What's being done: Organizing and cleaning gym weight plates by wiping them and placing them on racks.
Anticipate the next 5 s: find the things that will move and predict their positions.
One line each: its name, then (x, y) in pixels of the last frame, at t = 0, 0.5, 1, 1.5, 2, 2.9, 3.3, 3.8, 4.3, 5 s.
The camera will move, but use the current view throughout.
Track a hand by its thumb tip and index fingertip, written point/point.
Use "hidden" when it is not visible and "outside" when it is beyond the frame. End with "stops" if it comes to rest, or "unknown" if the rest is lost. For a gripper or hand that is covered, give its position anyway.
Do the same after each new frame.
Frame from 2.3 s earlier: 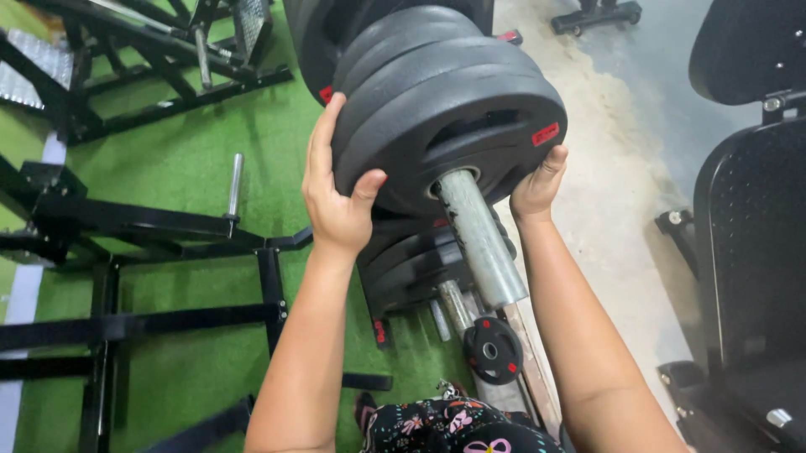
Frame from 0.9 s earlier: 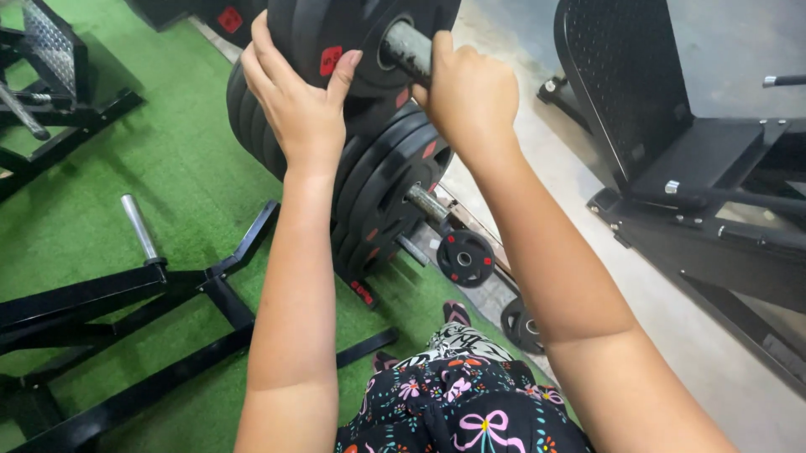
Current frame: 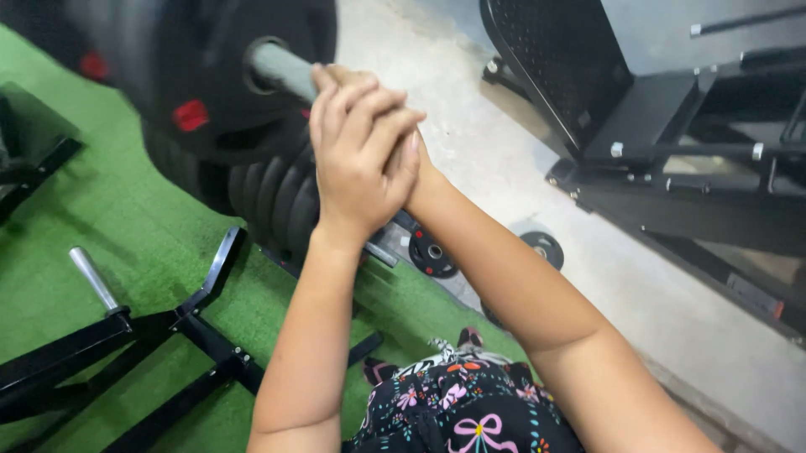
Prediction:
small black weight plate with red labels: (433, 253) (433, 253) (433, 253) (433, 253) (433, 253) (433, 253) (456, 260) (452, 248) (451, 262) (462, 293)
left hand: (416, 137)/(415, 116) (448, 295)/(452, 269) (444, 335)/(445, 299) (436, 335)/(433, 300) (447, 325)/(443, 294) (439, 328)/(439, 313) (448, 302)/(447, 290) (441, 295)/(438, 286) (433, 303)/(425, 294) (454, 342)/(455, 322)
right hand: (332, 114)/(331, 72) (502, 335)/(502, 328) (517, 390)/(514, 382) (509, 406)/(508, 403) (512, 391)/(510, 390) (481, 337)/(479, 334) (462, 287)/(465, 267) (461, 278)/(462, 260) (445, 304)/(444, 292) (467, 347)/(458, 332)

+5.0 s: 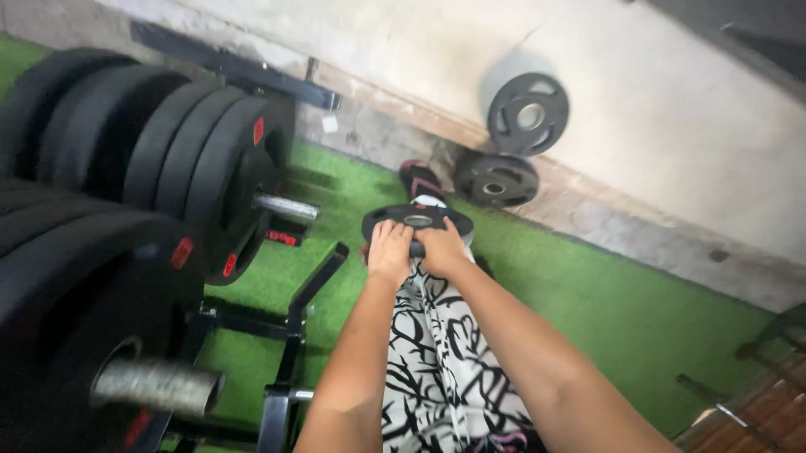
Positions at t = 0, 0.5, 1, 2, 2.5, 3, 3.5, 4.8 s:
small black weight plate with red labels: (417, 224) (385, 258) (381, 369) (429, 412) (425, 425) (385, 444) (365, 449) outside
left hand: (408, 259)/(408, 230) (399, 280)/(390, 254) (432, 333)/(410, 318) (472, 361)/(455, 362) (463, 375)/(449, 376) (424, 389)/(415, 386) (403, 397)/(393, 397) (384, 417)/(360, 422)
right hand: (426, 262)/(414, 240) (416, 277)/(403, 255) (437, 328)/(420, 314) (462, 355)/(453, 350) (455, 364)/(450, 361) (418, 370)/(414, 366) (403, 373)/(399, 368) (376, 406)/(362, 409)

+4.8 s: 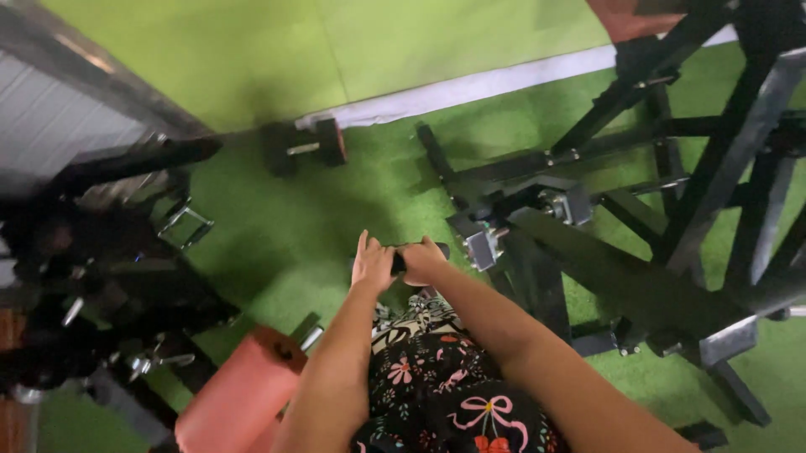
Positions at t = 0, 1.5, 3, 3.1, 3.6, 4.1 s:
small black weight plate with red labels: (398, 259) (360, 201) (385, 174) (396, 166) (423, 100) (461, 24)
left hand: (394, 277)/(385, 254) (313, 180)/(353, 171) (313, 145)/(344, 154) (324, 133)/(358, 140) (349, 61)/(372, 86) outside/(399, 6)
right hand: (408, 274)/(400, 259) (358, 222)/(358, 209) (419, 198)/(421, 178) (433, 186)/(434, 167) (473, 97)/(479, 86) (516, 7)/outside

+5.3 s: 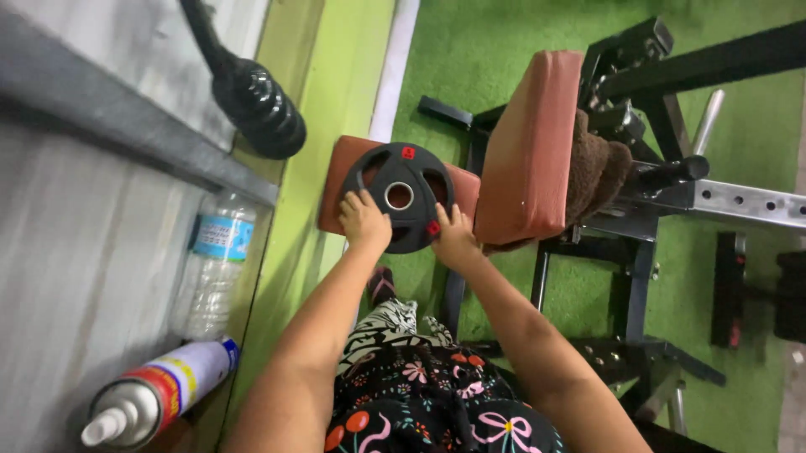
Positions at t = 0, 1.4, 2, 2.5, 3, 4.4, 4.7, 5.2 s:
small black weight plate with red labels: (399, 196) (411, 217) stops
black ribbed spray bottle: (254, 103) (401, 201) (421, 215) (439, 211) (459, 212) (390, 281) (393, 268) (394, 284)
brown cloth: (594, 174) (594, 174) (594, 174) (594, 174) (574, 212) (463, 293) (470, 288) (472, 287)
left hand: (386, 214)/(360, 190) (406, 234)/(395, 189) (466, 242)/(462, 215) (506, 248)/(489, 209) (512, 254)/(501, 204) (418, 267)/(407, 236) (417, 246)/(408, 226) (420, 280)/(412, 247)
right hand: (431, 241)/(439, 202) (393, 244)/(421, 203) (457, 294)/(479, 230) (622, 261)/(619, 244) (578, 244)/(596, 216) (486, 286)/(479, 276) stops

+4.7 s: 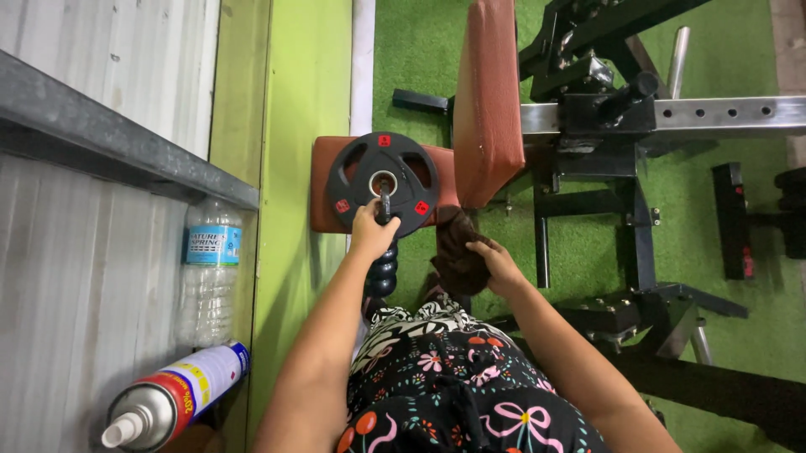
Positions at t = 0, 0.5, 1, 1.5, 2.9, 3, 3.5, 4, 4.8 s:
black ribbed spray bottle: (383, 252) (386, 266) (377, 268) (372, 282) (312, 156) (279, 135) (186, 64) (204, 90) (204, 90)
brown cloth: (460, 254) (462, 253) (447, 253) (440, 252) (367, 206) (349, 194) (378, 211) (410, 190) (400, 166)
left hand: (396, 220)/(384, 203) (406, 252)/(392, 222) (407, 262)/(397, 229) (384, 257)/(365, 233) (316, 142)/(264, 113) (275, 117)/(212, 94) (198, 47)/(98, 43) (366, 195)/(333, 162) (374, 236)/(328, 193)
right hand: (470, 243)/(466, 239) (471, 241)/(467, 235) (455, 236)/(452, 232) (444, 234)/(442, 230) (356, 180)/(357, 163) (346, 171)/(346, 154) (390, 193)/(390, 174) (405, 229)/(398, 214) (361, 166)/(367, 133)

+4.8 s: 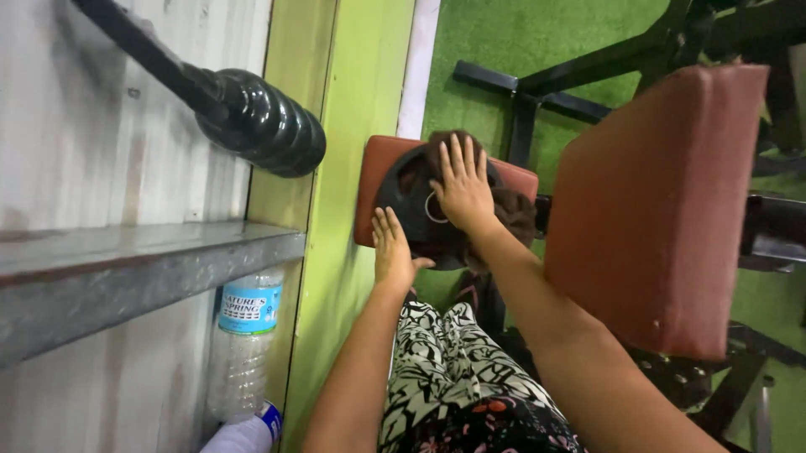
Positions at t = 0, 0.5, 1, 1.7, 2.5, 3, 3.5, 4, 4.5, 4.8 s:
brown cloth: (476, 189) (486, 241) (477, 219) (491, 176) (469, 236) (444, 238) (428, 233) (409, 233) (414, 248) (488, 247)
left hand: (432, 263)/(385, 208) (434, 260)/(385, 205) (434, 263)/(388, 203) (436, 260)/(388, 203) (435, 257)/(388, 206) (414, 265)/(383, 237) (407, 265)/(392, 239) (400, 268)/(393, 242) (389, 272)/(376, 247) (414, 278)/(419, 239)
right hand: (430, 184)/(444, 144) (470, 282)/(459, 243) (458, 201)/(482, 165) (485, 168)/(492, 131) (466, 262)/(445, 235) (443, 185)/(431, 161) (411, 177)/(393, 153) (397, 218)/(373, 202) (410, 261)/(389, 235) (493, 254)/(471, 238)

